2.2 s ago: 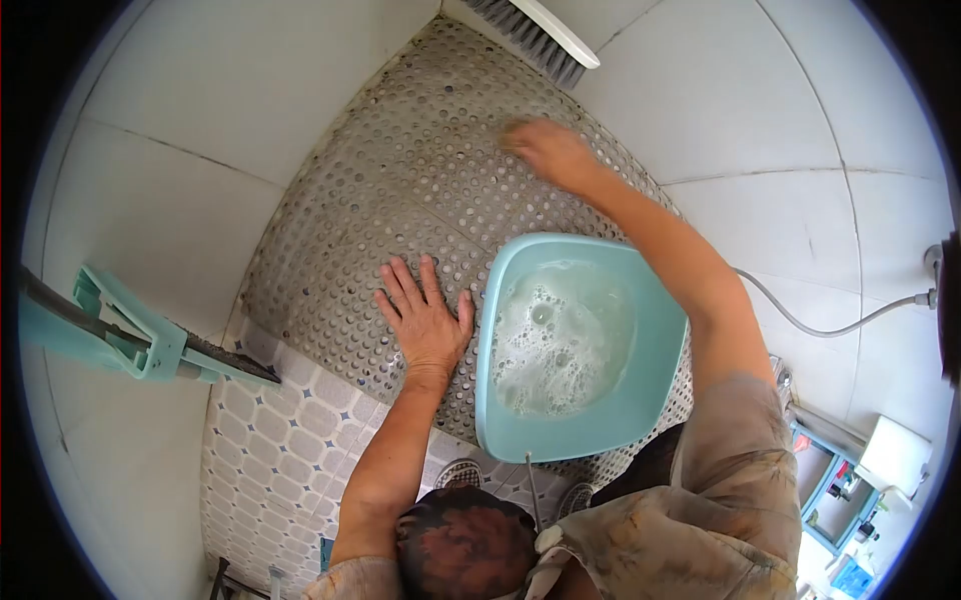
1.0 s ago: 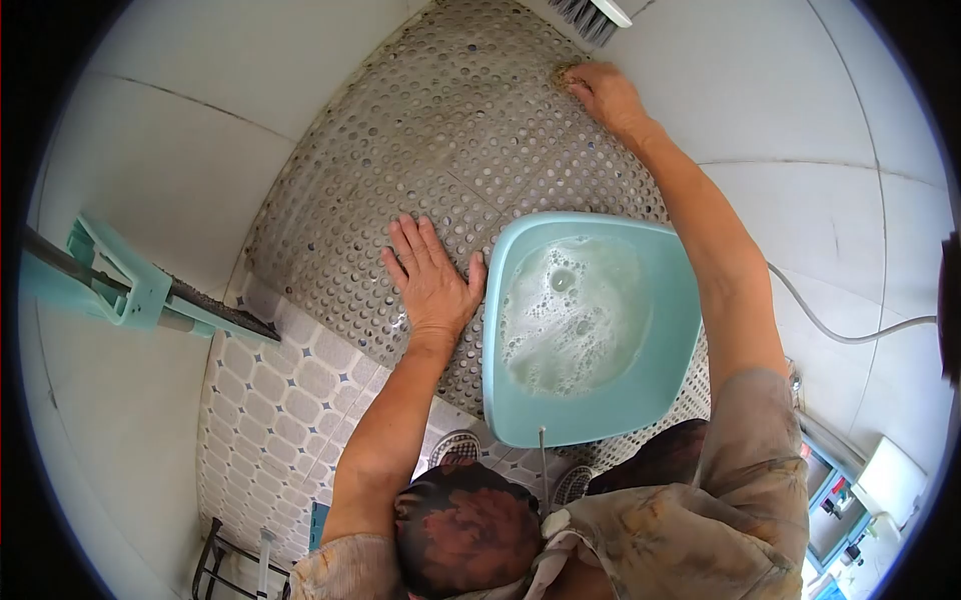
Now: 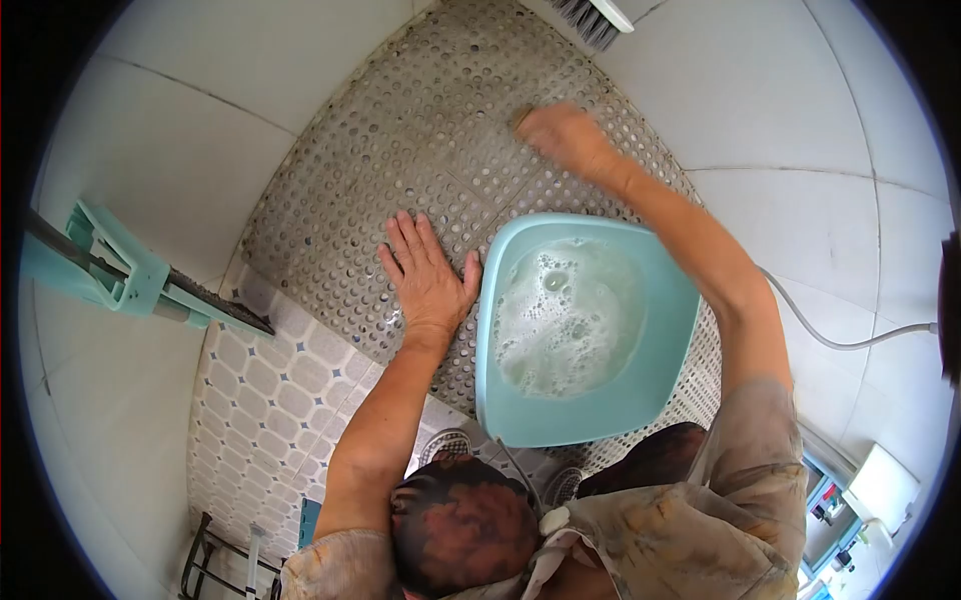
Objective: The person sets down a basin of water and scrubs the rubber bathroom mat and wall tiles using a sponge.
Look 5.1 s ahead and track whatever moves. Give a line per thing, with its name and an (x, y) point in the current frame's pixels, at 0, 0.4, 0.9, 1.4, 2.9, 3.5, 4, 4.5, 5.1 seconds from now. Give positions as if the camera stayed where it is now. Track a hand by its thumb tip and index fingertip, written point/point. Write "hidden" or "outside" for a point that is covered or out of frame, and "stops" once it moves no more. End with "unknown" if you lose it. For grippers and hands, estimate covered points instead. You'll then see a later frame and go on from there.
tan scouring sponge: (522, 120) (534, 77) (458, 114) (402, 155) (360, 195) (429, 134) (448, 124) (454, 151) (583, 71)
right hand: (531, 143)/(524, 134) (539, 91)/(532, 83) (467, 131)/(461, 123) (428, 154)/(419, 151) (386, 184)/(378, 186) (453, 143)/(443, 141) (470, 136)/(467, 130) (477, 170)/(469, 169) (583, 87)/(580, 70)

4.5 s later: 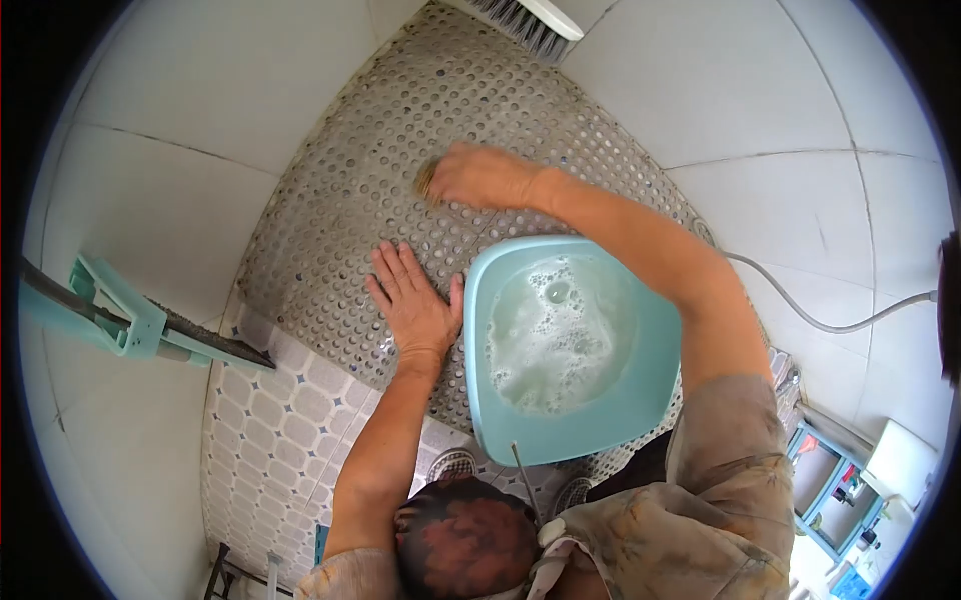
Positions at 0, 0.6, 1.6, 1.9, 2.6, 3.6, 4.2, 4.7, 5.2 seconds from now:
tan scouring sponge: (428, 178) (549, 82) (623, 141) (591, 112) (608, 59) (582, 57) (661, 144) (717, 236) (731, 261)
right hand: (452, 195)/(445, 195) (551, 98)/(546, 81) (623, 152)/(622, 139) (593, 128)/(585, 116) (621, 90)/(612, 76) (592, 79)/(581, 65) (667, 168)/(661, 155) (718, 258)/(721, 258) (727, 275)/(725, 269)

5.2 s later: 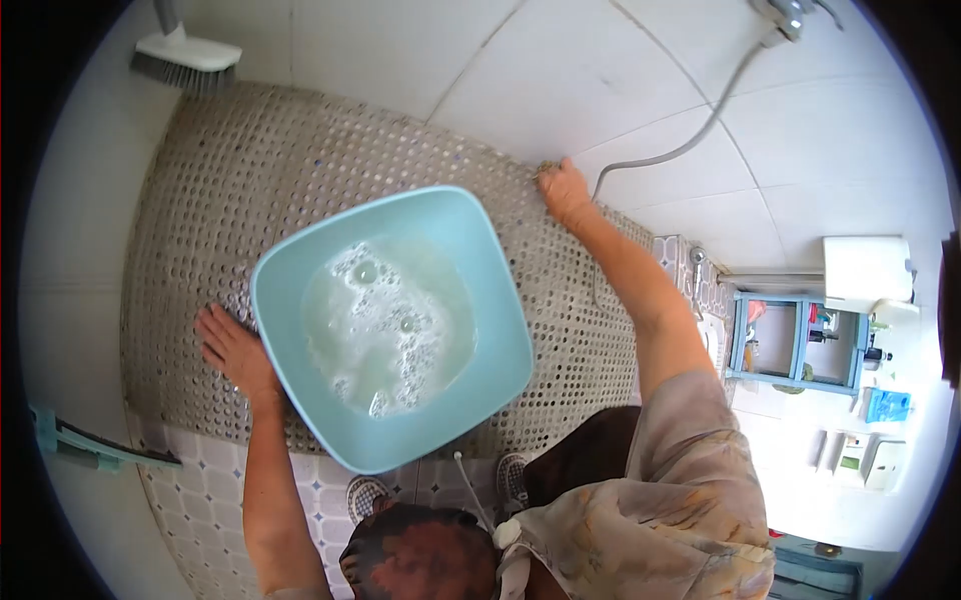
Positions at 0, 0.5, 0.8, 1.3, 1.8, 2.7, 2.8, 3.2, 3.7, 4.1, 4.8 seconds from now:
tan scouring sponge: (548, 171) (598, 143) (624, 94) (612, 90) (571, 89) (528, 76) (511, 104) (507, 89) (586, 109) (619, 96) (618, 119)
left hand: (256, 318)/(211, 305) (249, 320)/(212, 305) (247, 320)/(212, 303) (259, 331)/(215, 298) (266, 333)/(217, 296) stops
right hand: (550, 186)/(546, 183) (592, 154)/(605, 144) (611, 102)/(624, 97) (604, 96)/(613, 93) (564, 96)/(573, 91) (524, 82)/(530, 78) (504, 103)/(509, 97) (503, 96)/(506, 91) (579, 108)/(593, 107) (608, 99)/(620, 100) (615, 118)/(625, 120)

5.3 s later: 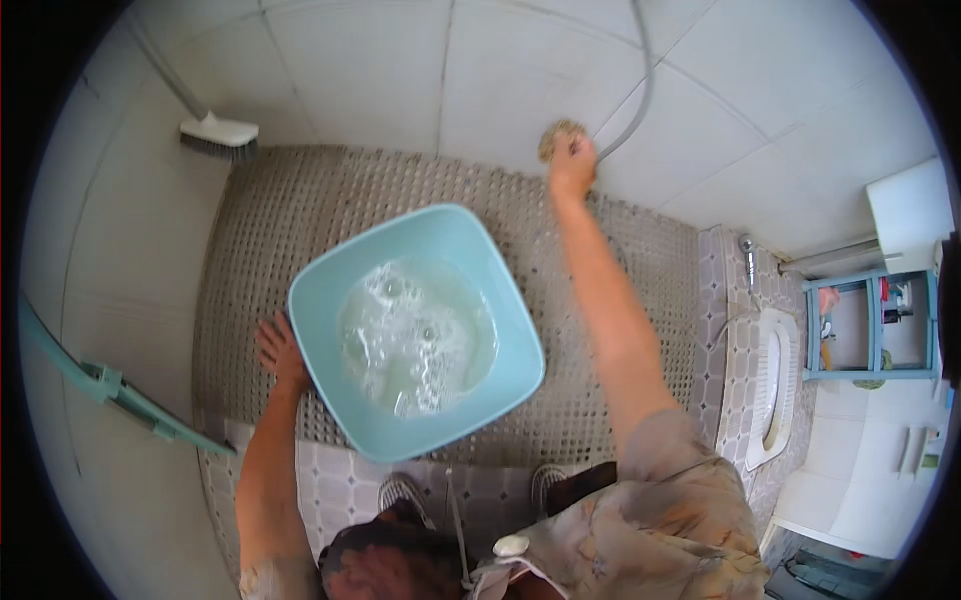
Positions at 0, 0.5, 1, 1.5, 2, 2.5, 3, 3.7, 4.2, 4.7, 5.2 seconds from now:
tan scouring sponge: (560, 139) (418, 281) (423, 283) (513, 48) (494, 37) (517, 69) (581, 88) (443, 177) (560, 208) (569, 194) (575, 188)
right hand: (557, 135)/(565, 138) (428, 302)/(423, 290) (434, 290)/(426, 279) (509, 65)/(511, 50) (488, 55)/(491, 43) (513, 85)/(516, 73) (570, 94)/(586, 90) (447, 188)/(442, 177) (559, 212)/(562, 208) (560, 202)/(564, 198) (563, 196)/(561, 193)

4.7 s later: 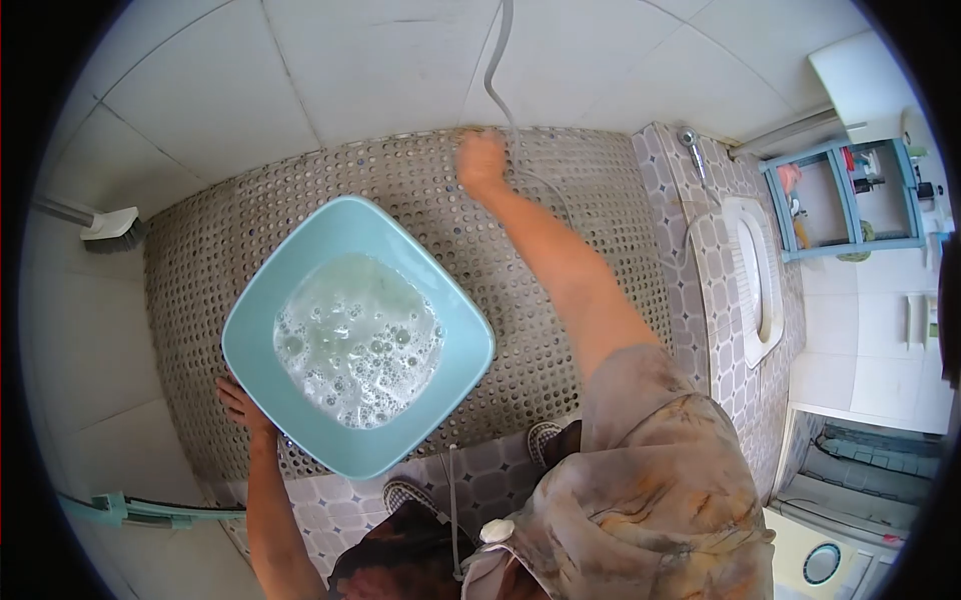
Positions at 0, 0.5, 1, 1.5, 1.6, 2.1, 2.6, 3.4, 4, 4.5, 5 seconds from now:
tan scouring sponge: (471, 138) (476, 129) (482, 129) (431, 131) (479, 129) (450, 130) (478, 281) (537, 243) (581, 160) (512, 121) (540, 125)
left hand: (257, 380)/(226, 370) (261, 386)/(227, 373) (266, 383)/(228, 371) (272, 390)/(229, 372) (274, 391)/(231, 373) (272, 394)/(232, 375) (264, 390)/(234, 372) (195, 371)/(179, 332) (554, 278)/(521, 248) (536, 295)/(509, 261) (537, 295)/(512, 260)
right hand: (464, 150)/(468, 144) (465, 142)/(463, 140) (479, 139)/(478, 135) (435, 140)/(430, 136) (480, 134)/(478, 131) (454, 136)/(452, 133) (493, 293)/(485, 287) (543, 253)/(542, 238) (583, 160)/(587, 158) (511, 116)/(508, 116) (540, 116)/(535, 119)

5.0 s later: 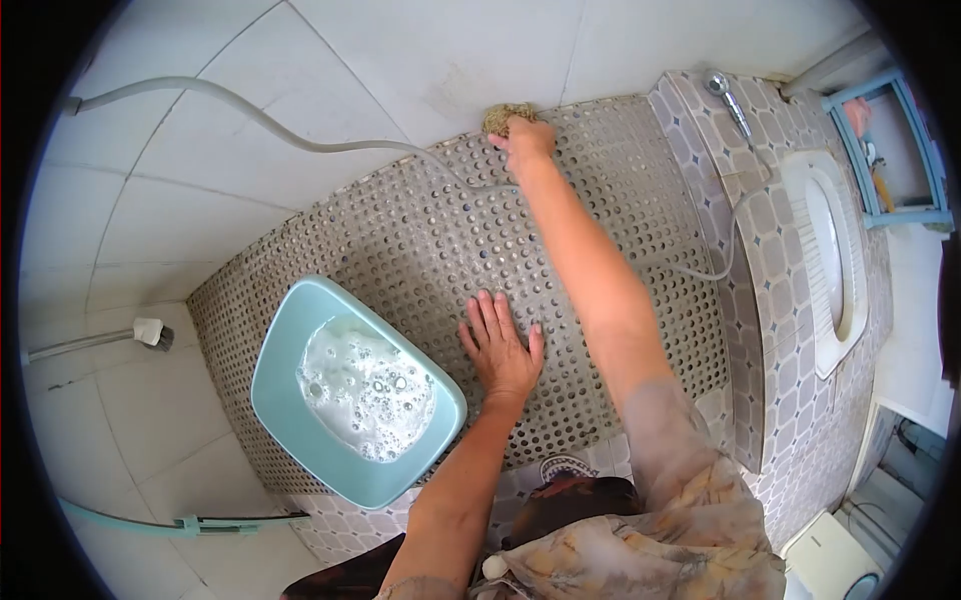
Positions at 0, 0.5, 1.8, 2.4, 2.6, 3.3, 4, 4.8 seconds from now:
tan scouring sponge: (509, 118) (596, 86) (692, 37) (688, 55) (637, 57) (667, 59) (670, 71) (718, 40)
right hand: (503, 110)/(502, 113) (593, 85)/(609, 87) (682, 36)/(685, 38) (671, 53)/(671, 54) (631, 58)/(629, 62) (654, 59)/(655, 63) (655, 69)/(657, 71) (700, 42)/(703, 45)

